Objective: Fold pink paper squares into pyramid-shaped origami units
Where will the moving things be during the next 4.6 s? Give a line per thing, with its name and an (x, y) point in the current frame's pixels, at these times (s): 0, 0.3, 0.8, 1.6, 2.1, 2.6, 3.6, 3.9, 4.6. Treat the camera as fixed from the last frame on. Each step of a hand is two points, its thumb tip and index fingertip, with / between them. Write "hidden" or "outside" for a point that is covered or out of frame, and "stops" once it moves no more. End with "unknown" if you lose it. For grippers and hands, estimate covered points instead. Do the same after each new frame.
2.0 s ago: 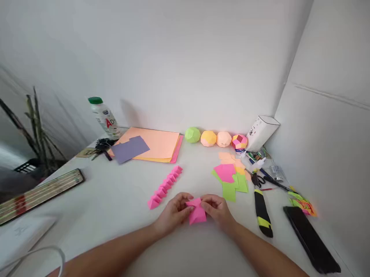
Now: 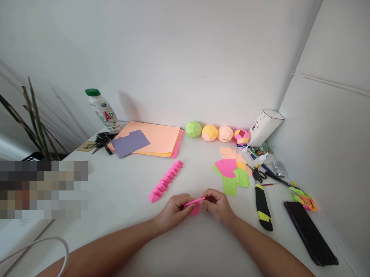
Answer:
right hand: (200, 203)/(202, 201) (201, 201)/(202, 202) (200, 202)/(202, 203) (199, 204)/(197, 206) (198, 202)/(194, 203) (198, 202)/(194, 205) (197, 205)/(192, 205) (195, 207)/(192, 204) (197, 205)/(194, 206)

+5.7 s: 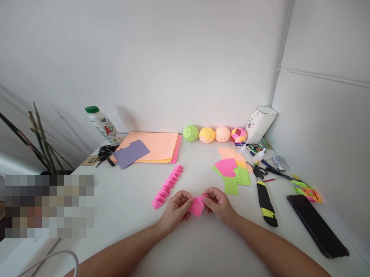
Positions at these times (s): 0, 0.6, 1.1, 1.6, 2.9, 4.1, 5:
pink origami paper: (197, 206) (198, 205) (197, 207) (196, 206) (195, 208) (197, 211) (196, 214)
left hand: (195, 197)/(190, 202) (195, 204)/(196, 200) (197, 207)/(199, 200) (197, 207)/(198, 201) (197, 205)/(200, 207) (197, 205)/(202, 206) (197, 207)/(199, 212)
right hand: (203, 198)/(203, 197) (203, 201)/(202, 201) (201, 205)/(198, 204) (200, 206)/(198, 204) (200, 207)/(196, 210) (199, 207)/(198, 210) (200, 211)/(202, 213)

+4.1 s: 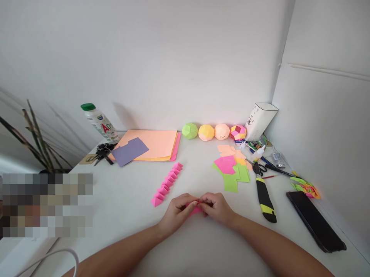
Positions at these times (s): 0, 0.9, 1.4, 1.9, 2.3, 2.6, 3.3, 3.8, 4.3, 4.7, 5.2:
pink origami paper: (197, 208) (196, 211) (199, 210) (198, 201) (198, 200) (197, 200) (196, 203) stops
left hand: (197, 202)/(202, 203) (197, 204)/(199, 209) (197, 203)/(196, 211) (193, 197)/(189, 206) (196, 201)/(195, 206) (195, 197)/(192, 192) (198, 204)/(199, 195) (198, 204)/(199, 196) (197, 204)/(199, 196) (198, 204)/(199, 198) (198, 204)/(199, 202)
right hand: (199, 204)/(198, 207) (199, 208)/(201, 210) (200, 205)/(203, 209) (198, 209)/(200, 203) (201, 201)/(199, 204) (202, 200)/(197, 192) (200, 203)/(197, 198) (201, 204)/(197, 199) (200, 204)/(198, 200) (200, 204)/(198, 202) (199, 206)/(197, 204)

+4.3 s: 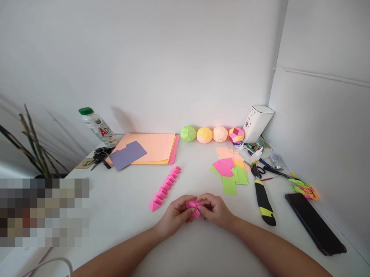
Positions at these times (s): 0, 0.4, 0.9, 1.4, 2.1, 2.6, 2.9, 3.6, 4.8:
left hand: (196, 208)/(197, 200) (196, 208)/(197, 202) (196, 208)/(197, 205) (195, 205)/(194, 204) (194, 207)/(196, 208) (195, 209)/(198, 211) (195, 210)/(201, 210) (194, 209)/(199, 208) (194, 211)/(200, 213)
right hand: (199, 207)/(196, 203) (199, 208)/(196, 206) (197, 210)/(196, 208) (196, 213)/(193, 206) (198, 209)/(194, 209) (199, 210)/(199, 211) (200, 210)/(200, 214) (199, 209)/(198, 204) (198, 209)/(200, 211)

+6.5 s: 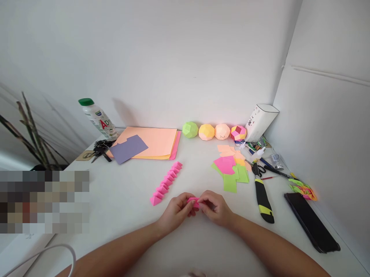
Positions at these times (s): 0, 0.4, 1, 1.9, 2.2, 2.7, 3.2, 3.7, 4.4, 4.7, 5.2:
left hand: (196, 200)/(197, 202) (197, 202)/(196, 209) (195, 198)/(192, 206) (196, 200)/(198, 204) (196, 203)/(201, 203) (195, 207)/(200, 194) (197, 204)/(194, 212) (199, 203)/(196, 212) (197, 199)/(192, 209) (197, 196)/(193, 206) (197, 195)/(195, 205)
right hand: (201, 205)/(199, 207) (199, 208)/(197, 210) (205, 211)/(198, 212) (200, 208)/(194, 210) (197, 203)/(199, 206) (197, 204)/(200, 207) (199, 206)/(201, 207) stops

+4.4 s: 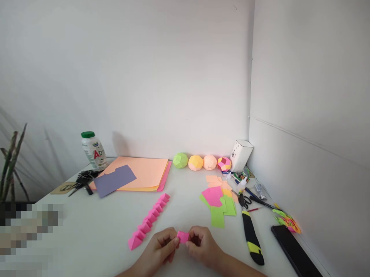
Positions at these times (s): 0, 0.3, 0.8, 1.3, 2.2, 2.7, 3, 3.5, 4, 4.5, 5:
left hand: (181, 235)/(175, 251) (181, 233)/(176, 248) (181, 231)/(178, 246) (183, 237)/(188, 236) (180, 243)/(185, 225) (178, 235)/(184, 231) (179, 236)/(185, 231) (179, 239)/(184, 227) (183, 237)/(175, 250) (182, 244)/(172, 255) (179, 242)/(168, 250)
right hand: (187, 245)/(191, 246) (186, 246)/(190, 248) (186, 246)/(184, 251) (185, 245)/(180, 249) (183, 244)/(182, 238) (183, 240)/(185, 245) (183, 240)/(185, 247) (183, 237)/(186, 245) (182, 240)/(184, 246) (185, 248)/(188, 250) (187, 249)/(189, 248)

